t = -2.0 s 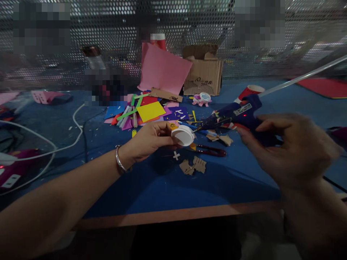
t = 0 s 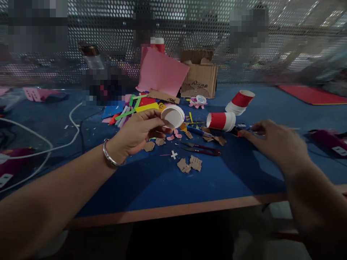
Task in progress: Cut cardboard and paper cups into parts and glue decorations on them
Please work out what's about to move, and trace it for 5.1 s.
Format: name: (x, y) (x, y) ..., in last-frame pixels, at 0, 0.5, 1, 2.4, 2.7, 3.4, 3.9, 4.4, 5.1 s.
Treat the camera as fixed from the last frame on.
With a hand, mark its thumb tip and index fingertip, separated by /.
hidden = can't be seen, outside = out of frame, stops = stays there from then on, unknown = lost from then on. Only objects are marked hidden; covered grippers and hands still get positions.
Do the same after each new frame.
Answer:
white paper cup base: (172, 116) (166, 118) (160, 113) (171, 127) (171, 129) (171, 131) (171, 133) (169, 134) (166, 122)
small pink paper tab: (170, 137) (170, 137) hidden (177, 121) (173, 123) (176, 122) (173, 126) (170, 126) (161, 113)
left hand: (169, 122)/(169, 119) (163, 121)/(162, 118) (157, 118)/(156, 115) (166, 136)/(164, 129) (165, 136)/(166, 130) (164, 137)/(166, 134) (168, 137)/(169, 132) (167, 139)/(165, 138) (164, 128)/(158, 122)
right hand: (243, 132)/(254, 132) (175, 137)/(177, 136) (174, 136)/(172, 136) (179, 119)/(182, 118) (175, 123)/(177, 122) (174, 124)/(176, 121) (172, 128)/(173, 125) (171, 130)/(173, 127) (182, 115)/(183, 117)

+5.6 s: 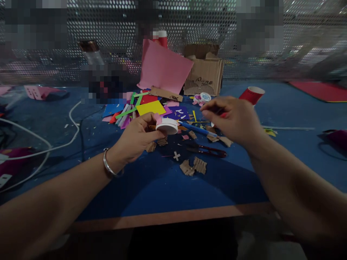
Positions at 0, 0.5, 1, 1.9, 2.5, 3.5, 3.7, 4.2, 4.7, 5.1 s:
white paper cup base: (167, 126) (171, 128) (171, 129) (160, 116) (164, 121) (172, 134) (172, 134) (173, 136) (173, 137) (173, 131)
small pink paper tab: (158, 118) (162, 121) (161, 122) (149, 112) (154, 116) (166, 128) (167, 130) (167, 131) (167, 131) (163, 124)
small pink paper tab: hidden hidden hidden hidden (181, 121) (175, 130) (175, 130) (175, 132) (178, 133) (174, 122)
left hand: (168, 136)/(157, 127) (175, 138)/(160, 127) (174, 137)/(159, 127) (164, 124)/(151, 116) (168, 129)/(154, 120) (175, 140)/(166, 132) (176, 141)/(166, 133) (173, 142)/(164, 134) (173, 142)/(164, 135) (176, 140)/(162, 130)
right hand: (204, 112)/(200, 113) (247, 133)/(255, 128) (247, 133)/(256, 126) (179, 131)/(180, 132) (188, 121)/(183, 121) (173, 130)/(178, 126) (173, 130)/(178, 127) (173, 133)/(177, 129) (173, 138)/(177, 131) (177, 125)/(177, 122)

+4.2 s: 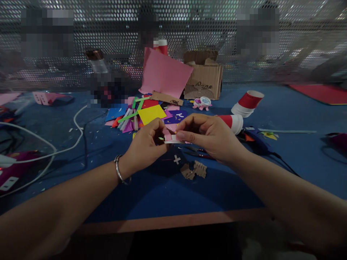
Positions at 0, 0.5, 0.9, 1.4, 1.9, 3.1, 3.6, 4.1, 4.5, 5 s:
white paper cup base: (173, 140) (173, 141) (174, 135) (175, 138) (175, 138) (174, 140) (175, 137) (178, 148) (180, 151) (180, 152)
dark blue glue gun: (252, 135) (252, 135) (252, 135) (252, 135) (252, 135) (253, 133) (294, 133) (266, 131) (233, 129) (232, 130)
small pink paper tab: (167, 135) (167, 135) (163, 128) hidden hidden hidden hidden hidden hidden hidden
small pink paper tab: (175, 136) (178, 137) (174, 126) (169, 127) hidden hidden hidden (171, 134) (173, 138) (174, 140)
left hand: (173, 146)/(165, 138) (173, 145)/(165, 138) (176, 144)/(162, 134) (178, 141)/(166, 116) (181, 149)/(174, 135) (181, 149)/(165, 139) (183, 150)/(168, 133) (184, 156)/(169, 144) (186, 157)/(172, 147) (185, 158)/(173, 148)
right hand: (173, 138)/(177, 133) (173, 143)/(177, 136) (177, 130)/(177, 126) (178, 139)/(177, 129) (175, 142)/(176, 133) (249, 139)/(260, 130) (284, 140)/(302, 135) unknown

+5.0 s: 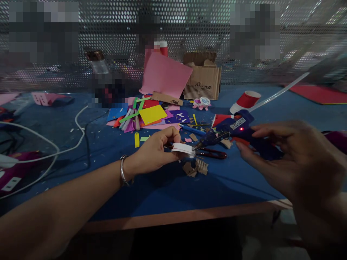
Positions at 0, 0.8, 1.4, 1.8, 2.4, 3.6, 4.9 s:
white paper cup base: (183, 150) (183, 149) (182, 149) (183, 147) (184, 149) (184, 149) (182, 136)
dark blue glue gun: (232, 128) (233, 125) (235, 126) (241, 123) (235, 123) (235, 125) hidden
left hand: (188, 156)/(176, 147) (189, 156)/(176, 145) (188, 156)/(175, 145) (187, 156)/(175, 143) (187, 153)/(181, 149) (186, 153)/(181, 152) (182, 143)/(180, 138)
right hand: (237, 140)/(256, 138) (239, 139)/(260, 144) (240, 139)/(259, 146) (242, 137)/(263, 143) (239, 138)/(259, 145) (242, 142)/(259, 151) unknown

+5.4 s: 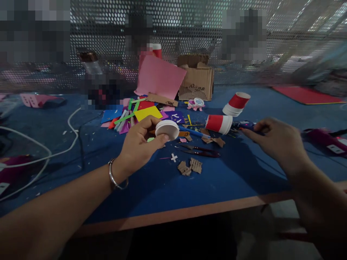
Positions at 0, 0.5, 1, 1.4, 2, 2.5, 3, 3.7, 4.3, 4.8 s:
white paper cup base: (167, 130) (159, 126) (158, 125) (156, 123) (156, 123) (157, 125) (160, 126) (169, 139) (172, 146) (173, 148)
dark blue glue gun: (245, 126) (241, 134) stops
small pink paper tab: (183, 140) (183, 140) hidden hidden hidden hidden hidden (186, 129) (181, 143) (181, 145)
left hand: (171, 137)/(165, 131) (161, 131)/(159, 125) (160, 130)/(158, 125) (158, 128)/(156, 123) (158, 128)/(156, 123) (159, 130)/(157, 125) (162, 131)/(159, 125) (170, 144)/(170, 140) (173, 149)/(172, 147) (174, 149)/(171, 149)
right hand: (243, 134)/(255, 133) (197, 140)/(196, 141) (182, 136)/(184, 139) (179, 140)/(180, 142) unknown

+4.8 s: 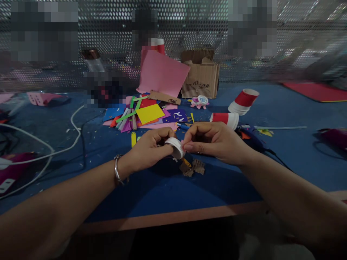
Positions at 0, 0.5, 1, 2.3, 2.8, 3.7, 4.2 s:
white paper cup base: (175, 148) (175, 148) (175, 148) (166, 132) (171, 138) (174, 147) (174, 149)
small pink paper tab: (183, 145) (184, 145) (184, 145) (175, 126) hidden hidden hidden
small pink paper tab: hidden hidden hidden hidden (183, 135) (182, 144) (181, 147)
left hand: (175, 149)/(173, 149) (175, 149)/(172, 148) (174, 149)/(173, 149) (165, 136)/(163, 132) (169, 139)/(170, 139) (173, 147)/(173, 149) (176, 148)/(171, 153)
right hand: (182, 153)/(186, 147) (184, 153)/(188, 148) (182, 156)/(186, 146) (184, 144)/(184, 144) (185, 131)/(189, 130) (177, 148)/(183, 145) (177, 152)/(181, 147)

